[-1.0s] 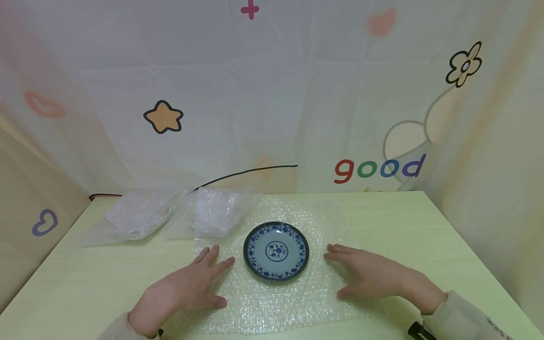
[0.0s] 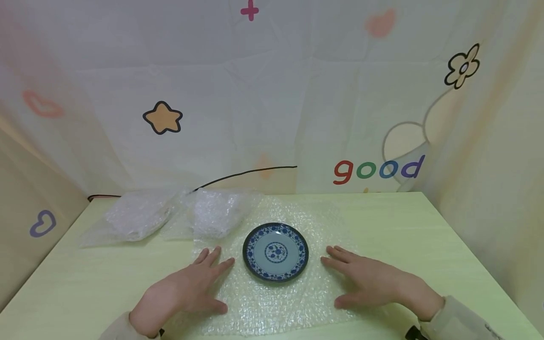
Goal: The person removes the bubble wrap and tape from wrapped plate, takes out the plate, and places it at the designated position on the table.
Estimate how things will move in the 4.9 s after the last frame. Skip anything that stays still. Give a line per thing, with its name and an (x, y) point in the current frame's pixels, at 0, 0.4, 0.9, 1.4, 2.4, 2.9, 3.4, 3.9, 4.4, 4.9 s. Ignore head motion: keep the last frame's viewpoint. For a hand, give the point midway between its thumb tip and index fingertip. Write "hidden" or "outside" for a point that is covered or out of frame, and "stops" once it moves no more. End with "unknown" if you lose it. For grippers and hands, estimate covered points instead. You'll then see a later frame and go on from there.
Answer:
blue and white patterned plate: (275, 252) (275, 252) (275, 252) (275, 252) (275, 253) (276, 253) (280, 254) (291, 252) (313, 237) (334, 227)
right hand: (325, 272) (324, 263) (313, 244) (304, 239) (300, 237) (301, 236) (306, 236) (316, 235) (339, 226) (360, 222)

